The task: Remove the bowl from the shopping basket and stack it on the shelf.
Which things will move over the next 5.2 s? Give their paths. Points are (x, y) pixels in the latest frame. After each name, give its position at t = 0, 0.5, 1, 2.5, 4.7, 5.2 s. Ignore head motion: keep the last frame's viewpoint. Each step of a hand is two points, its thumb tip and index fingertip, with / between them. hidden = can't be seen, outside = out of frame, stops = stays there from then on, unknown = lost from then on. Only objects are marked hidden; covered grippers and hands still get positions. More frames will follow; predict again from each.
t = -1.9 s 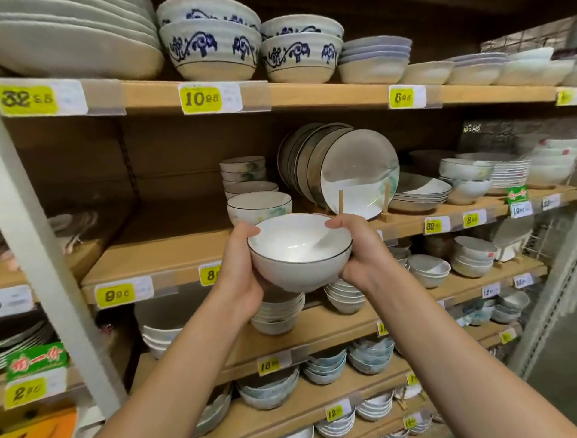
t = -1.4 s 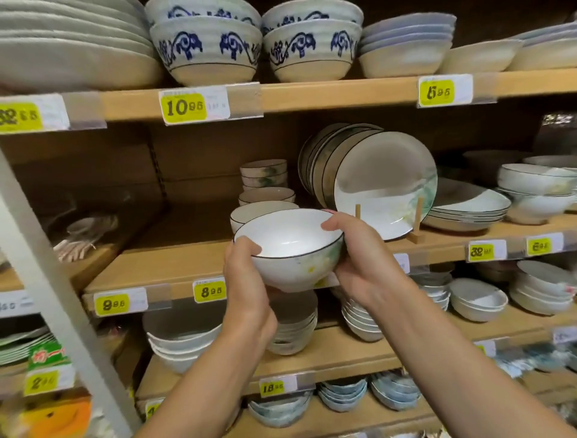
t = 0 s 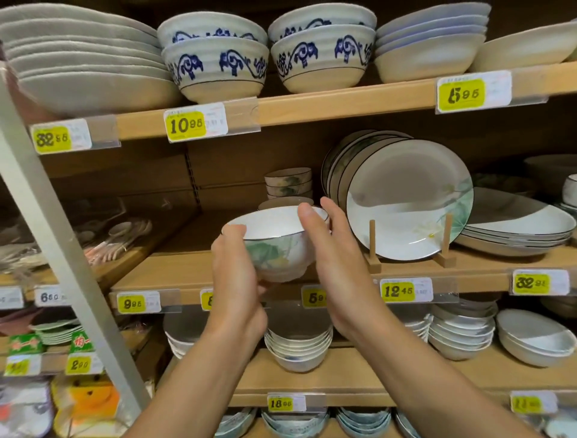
white bowl with dark rim and green floral pattern: (275, 242) (288, 219) (270, 180) (283, 164) (287, 169) (286, 170)
left hand: (245, 225)/(253, 221) (294, 230)/(267, 204) (262, 184)/(257, 176) (280, 164)/(277, 161) (273, 157)/(270, 166) (274, 156)/(268, 167)
right hand: (306, 207)/(314, 189) (319, 180)/(304, 189) (282, 140)/(292, 162) (304, 151)/(302, 155) unknown

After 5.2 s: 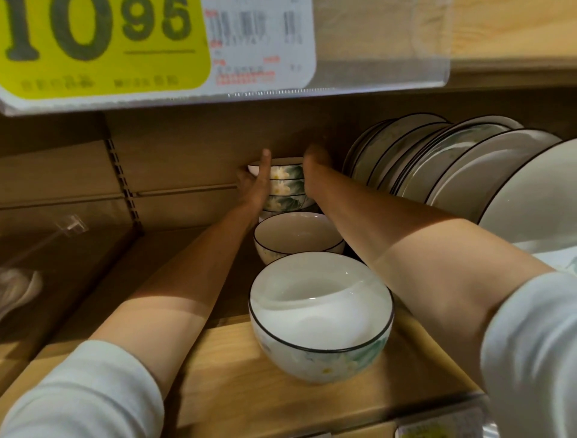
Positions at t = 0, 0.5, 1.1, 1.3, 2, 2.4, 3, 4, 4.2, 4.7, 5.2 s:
left hand: (266, 149)/(250, 163) (260, 144)/(262, 165) (237, 161)/(254, 185) (202, 236)/(247, 244) unknown

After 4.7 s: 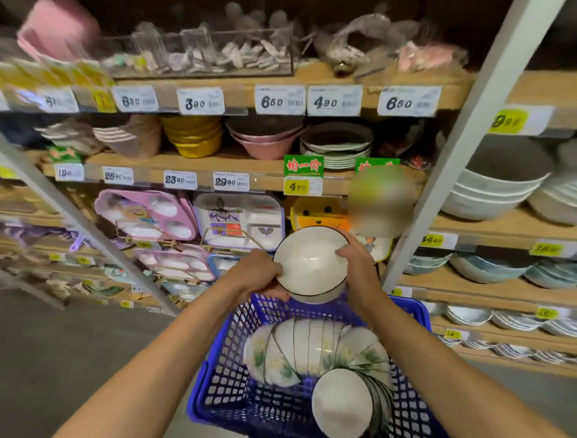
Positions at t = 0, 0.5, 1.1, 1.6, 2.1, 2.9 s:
white bowl with dark rim and green floral pattern: (312, 265) (415, 239) outside outside outside outside
left hand: (278, 274)/(279, 280) (368, 212)/(390, 204) outside outside outside outside
right hand: (336, 248)/(328, 227) (454, 232)/(442, 215) outside outside outside outside

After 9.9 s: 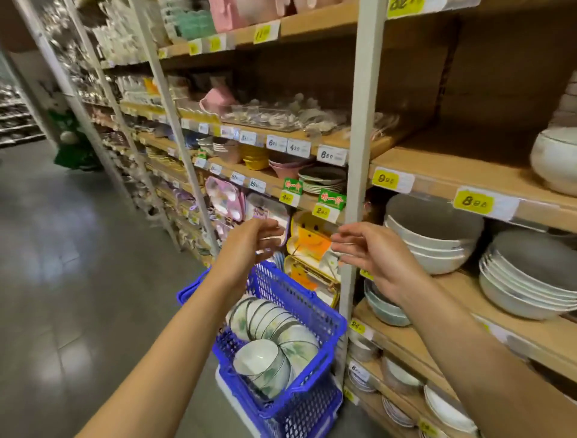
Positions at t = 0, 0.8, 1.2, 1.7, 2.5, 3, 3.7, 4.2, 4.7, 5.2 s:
white bowl with dark rim and green floral pattern: (258, 361) (258, 361) (253, 359) (257, 370) (263, 265) (283, 219) (406, 258) (553, 226) outside outside
left hand: (265, 221)/(282, 226) (227, 309)/(226, 313) (247, 329)/(242, 334) (244, 353)/(248, 355) (253, 256)/(261, 259) (275, 200)/(282, 202) (383, 223)/(399, 228) (503, 190)/(527, 189) (556, 99)/outside outside
right hand: (346, 228)/(335, 230) (273, 324)/(268, 325) (274, 350)/(278, 350) (276, 359)/(277, 351) (277, 259)/(281, 246) (300, 219)/(307, 202) (456, 258)/(459, 233) outside outside outside

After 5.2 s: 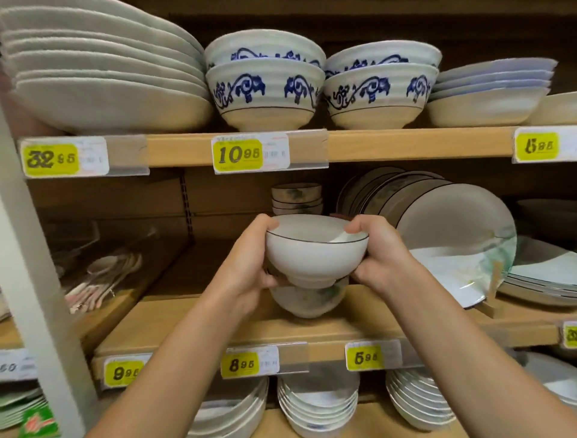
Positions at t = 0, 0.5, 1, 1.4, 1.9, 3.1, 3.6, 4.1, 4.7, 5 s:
white bowl with dark rim and green floral pattern: (316, 250) (315, 241) (309, 236) (309, 234) (309, 228) (302, 231) (302, 237) stops
left hand: (277, 224)/(292, 222) (280, 221)/(297, 222) (277, 208)/(302, 214) (294, 204)/(289, 214) (279, 190)/(305, 203) (284, 209)/(301, 218) (286, 216)/(296, 225) (283, 217)/(295, 229) (244, 216)/(260, 215) (224, 247)/(247, 243)
right hand: (342, 237)/(330, 225) (348, 205)/(343, 209) (340, 210)/(327, 209) (331, 204)/(333, 214) (340, 217)/(316, 215) (325, 200)/(325, 210) (327, 207)/(325, 223) (328, 208)/(325, 223) (343, 217)/(330, 209) (334, 232)/(324, 226)

